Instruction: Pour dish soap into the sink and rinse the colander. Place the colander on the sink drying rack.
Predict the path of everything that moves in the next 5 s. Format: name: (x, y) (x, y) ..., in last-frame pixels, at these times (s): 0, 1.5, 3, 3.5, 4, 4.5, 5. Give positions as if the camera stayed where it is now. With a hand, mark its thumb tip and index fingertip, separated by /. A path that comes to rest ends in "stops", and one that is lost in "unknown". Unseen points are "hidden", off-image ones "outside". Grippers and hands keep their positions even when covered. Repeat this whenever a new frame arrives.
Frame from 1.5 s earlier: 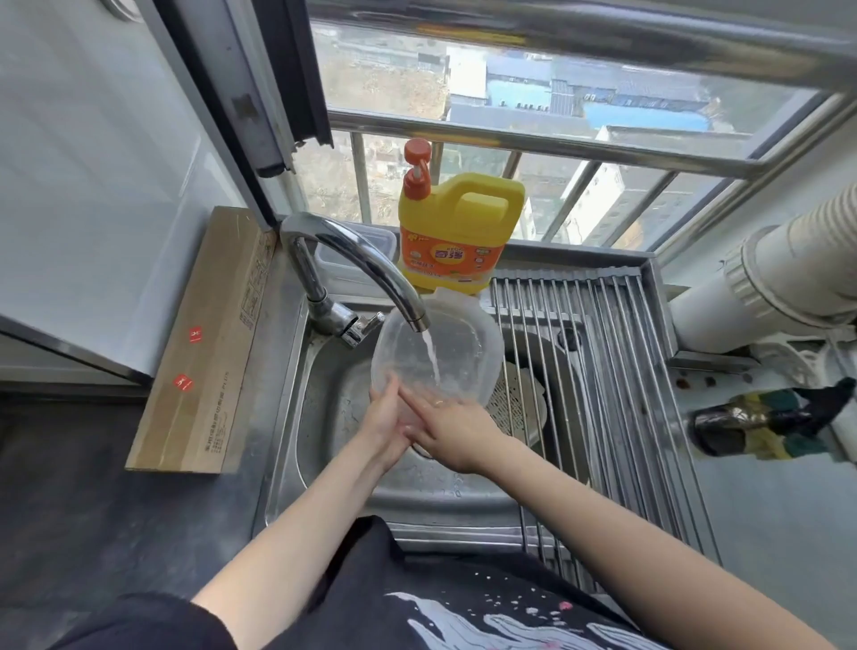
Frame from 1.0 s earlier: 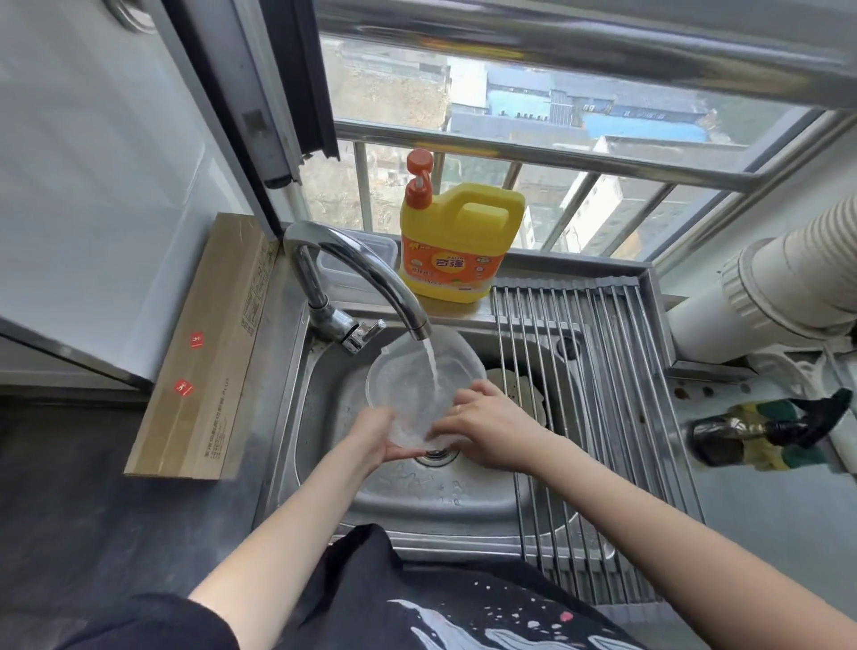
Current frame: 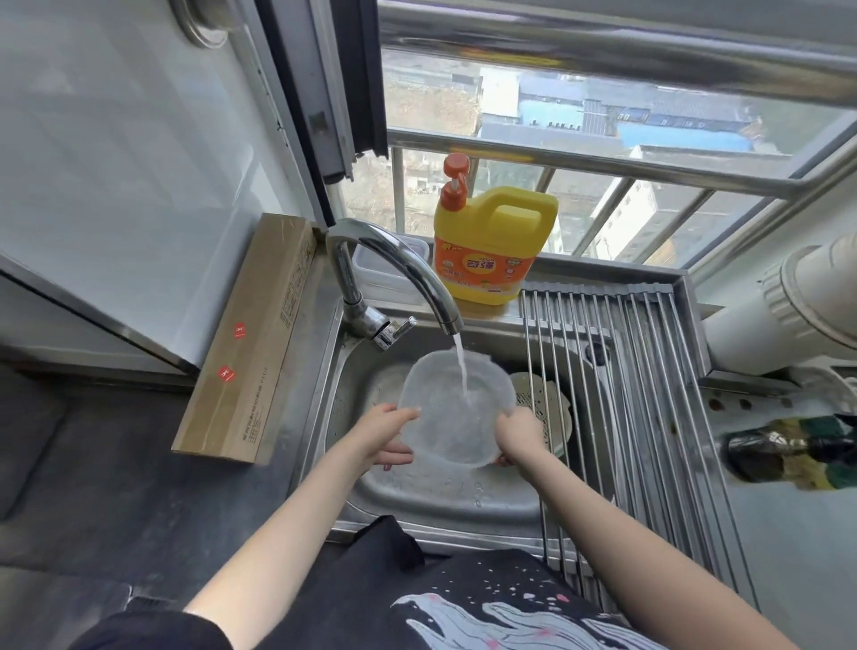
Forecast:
clear plastic container: (457, 407) (444, 437) (621, 355) (606, 354) stops
cream colander: (538, 413) (538, 413) (538, 413) (538, 413) (525, 418) (529, 417) (512, 454)
left hand: (421, 408)/(403, 409) (377, 437)/(405, 369) (593, 341)/(555, 327) (559, 345)/(553, 353) (505, 416)/(489, 436) (503, 421)/(501, 429) (466, 443)/(481, 436)
right hand: (511, 419)/(499, 425) (491, 393)/(464, 416) (653, 323)/(663, 322) (640, 323)/(655, 312) (615, 405)/(623, 380) (597, 436)/(601, 410) (598, 444)/(598, 422)

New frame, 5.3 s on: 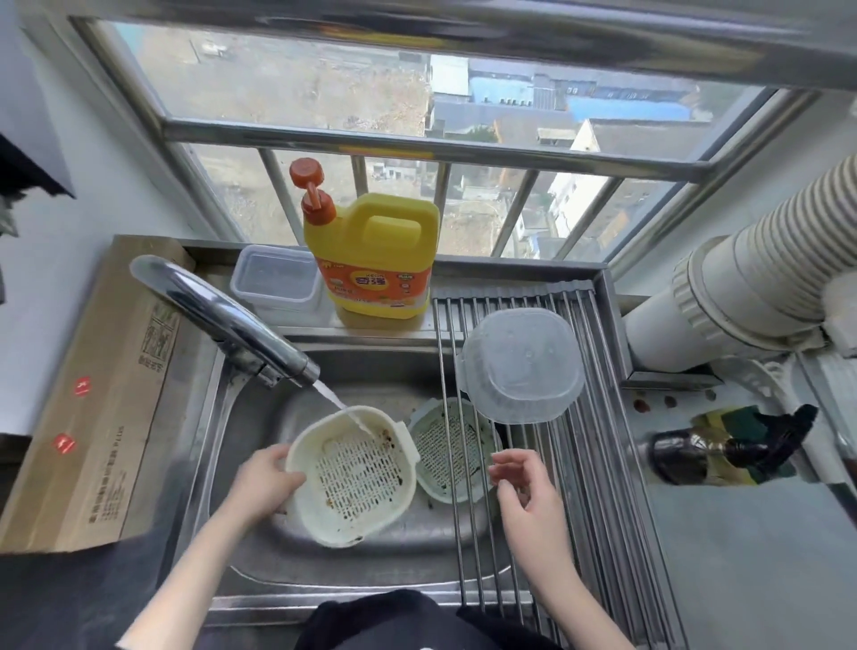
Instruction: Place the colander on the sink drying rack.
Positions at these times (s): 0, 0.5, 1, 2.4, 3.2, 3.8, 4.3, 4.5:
cream colander: (352, 476) (291, 440) (308, 438) (335, 412) (348, 385) (309, 454) (289, 462) (296, 455)
left hand: (295, 480)/(306, 460) (277, 476)/(266, 430) (252, 428)/(260, 432) (317, 360)/(342, 372) (311, 335)/(344, 336) (265, 390)/(327, 411) (262, 398)/(300, 420) (247, 390)/(301, 415)
right hand: (503, 485)/(491, 465) (360, 397)/(328, 395) (365, 361)/(354, 382) (372, 384)/(358, 396) (401, 385)/(382, 379) (359, 348)/(344, 362) (335, 369)/(307, 384) (361, 353)/(329, 369)

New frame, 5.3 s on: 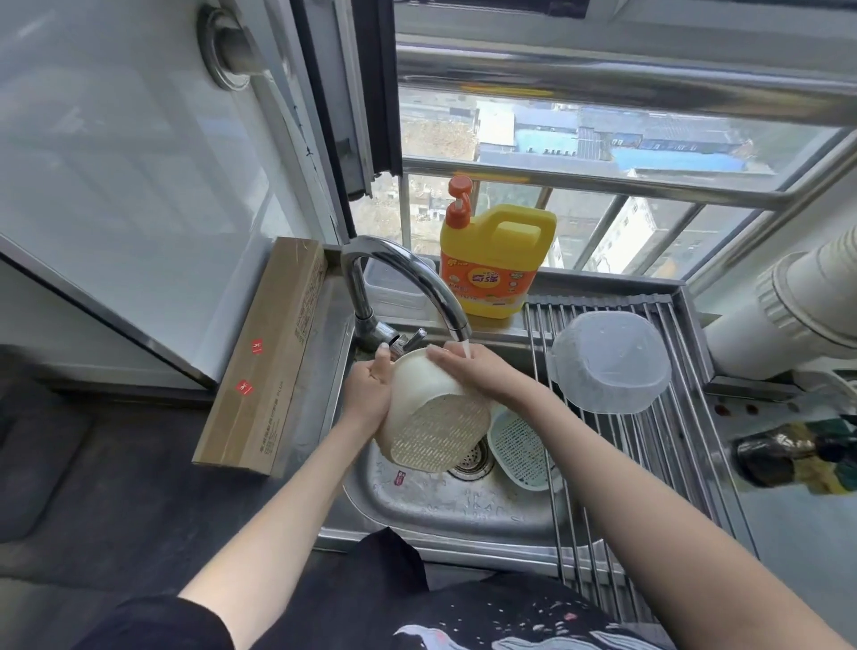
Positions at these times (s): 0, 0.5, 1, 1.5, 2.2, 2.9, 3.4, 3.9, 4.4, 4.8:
cream colander: (433, 410) (434, 415) (451, 387) (447, 394) (443, 405) (458, 406) (457, 388) (450, 413) (453, 378) (441, 366)
left hand: (387, 340)/(396, 387) (442, 332)/(412, 372) (411, 333)/(430, 357) (435, 313)/(417, 358) (389, 366)/(418, 390) (420, 353)/(418, 387) (424, 326)/(425, 369) (444, 340)/(423, 370) (393, 346)/(430, 350) (419, 322)/(426, 351)
right hand: (426, 344)/(431, 369) (434, 331)/(451, 366) (489, 314)/(470, 343) (462, 332)/(453, 349) (473, 363)/(461, 380) (466, 328)/(462, 357) (469, 328)/(454, 345) (461, 324)/(463, 362) (503, 322)/(484, 333) (464, 366)/(454, 352)

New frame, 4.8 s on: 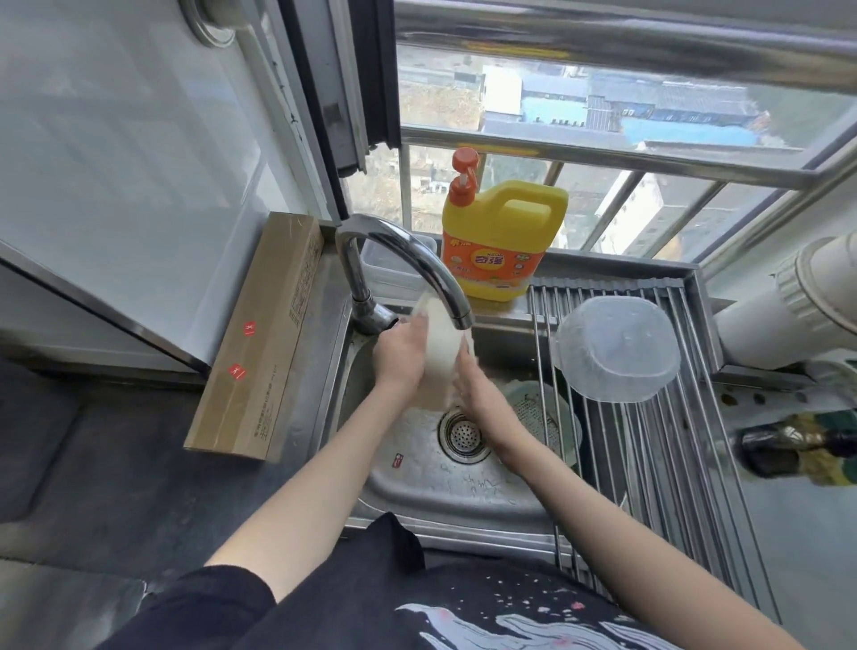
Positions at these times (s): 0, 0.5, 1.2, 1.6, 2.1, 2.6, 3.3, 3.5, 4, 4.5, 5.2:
cream colander: (441, 352) (451, 392) (442, 383) (467, 349) (491, 380) (465, 421) (483, 372) (475, 369) (480, 341) (483, 350) (466, 397)
left hand: (418, 307)/(425, 337) (404, 395)/(394, 388) (410, 429)/(415, 392) (456, 418)/(473, 392) (461, 416)/(470, 408) (425, 429)/(446, 452) (453, 384)/(451, 382) (449, 369)/(432, 362) (453, 364)/(449, 345) (480, 396)/(469, 375) (432, 425)/(463, 363)
right hand: (465, 354)/(455, 338) (486, 387)/(481, 349) (477, 346)/(492, 316) (468, 416)/(470, 394) (476, 369)/(450, 359) (474, 389)/(437, 389) (496, 375)/(481, 339) (492, 401)/(487, 359) (487, 417)/(456, 390) (536, 340)/(542, 301) (493, 367)/(479, 379)

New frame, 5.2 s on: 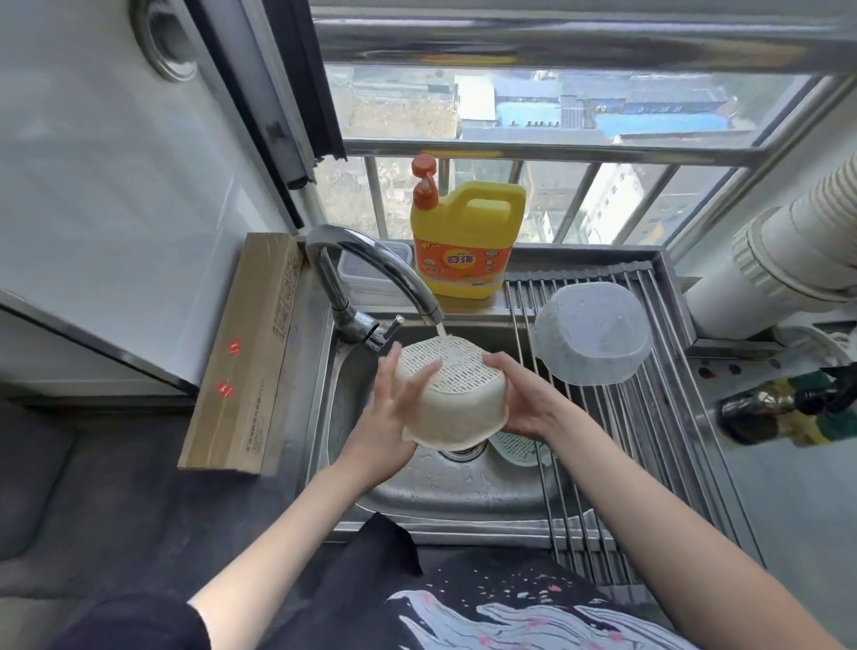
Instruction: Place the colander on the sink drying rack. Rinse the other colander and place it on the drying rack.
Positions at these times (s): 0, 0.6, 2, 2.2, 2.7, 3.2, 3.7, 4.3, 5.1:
cream colander: (450, 393) (424, 442) (616, 445) stops
pale green colander: (522, 440) (522, 440) (522, 440) (522, 440) (517, 417) (452, 418) (430, 380) (451, 371) (447, 380)
left hand: (418, 422)/(439, 358) (373, 404)/(398, 416) (552, 403)/(549, 399) (471, 422)/(477, 425) (368, 463)/(378, 453) (373, 435)/(380, 429) (385, 347)/(411, 376) (413, 341)/(435, 337) (413, 352)/(451, 366)
right hand: (472, 361)/(462, 374) (458, 450)/(457, 437) (668, 432)/(673, 410) (529, 455)/(517, 448) (487, 465)/(505, 435) (479, 413)/(470, 420) (485, 375)/(487, 385) (510, 384)/(499, 398) (496, 351)/(467, 363)

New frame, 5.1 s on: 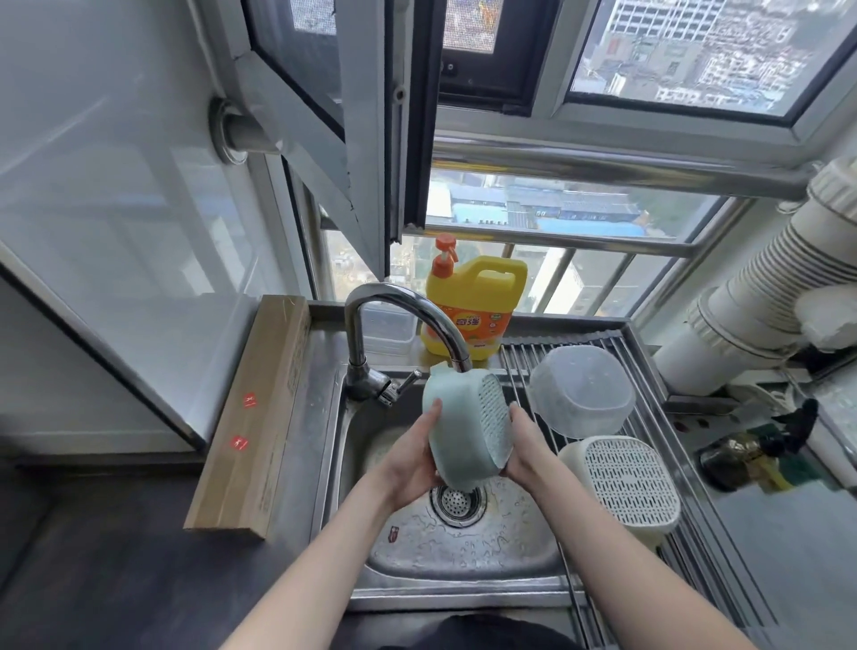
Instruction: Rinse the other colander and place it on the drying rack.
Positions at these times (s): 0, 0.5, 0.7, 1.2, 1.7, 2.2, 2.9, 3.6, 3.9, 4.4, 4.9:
pale green colander: (469, 426) (452, 453) (451, 447) (446, 433) (453, 427) (449, 432) (477, 445) (462, 432) (468, 425) (450, 441) (441, 412)
left hand: (437, 400)/(469, 415) (460, 467)/(462, 442) (454, 481)/(457, 454) (451, 472)/(450, 442) (404, 404)/(445, 427) (409, 413)/(402, 393) (458, 464)/(465, 445) (455, 491)/(465, 471) (459, 476)/(466, 451) (396, 418)/(430, 429) (411, 426)/(420, 425)
right hand: (503, 404)/(476, 416) (483, 379)/(458, 393) (473, 375)/(452, 386) (474, 397)/(470, 403) (473, 388)/(480, 380) (459, 375)/(461, 373) (481, 383)/(469, 390) (496, 370)/(482, 378) (497, 380)/(475, 395) (474, 401)/(468, 415) (481, 373)/(463, 384)

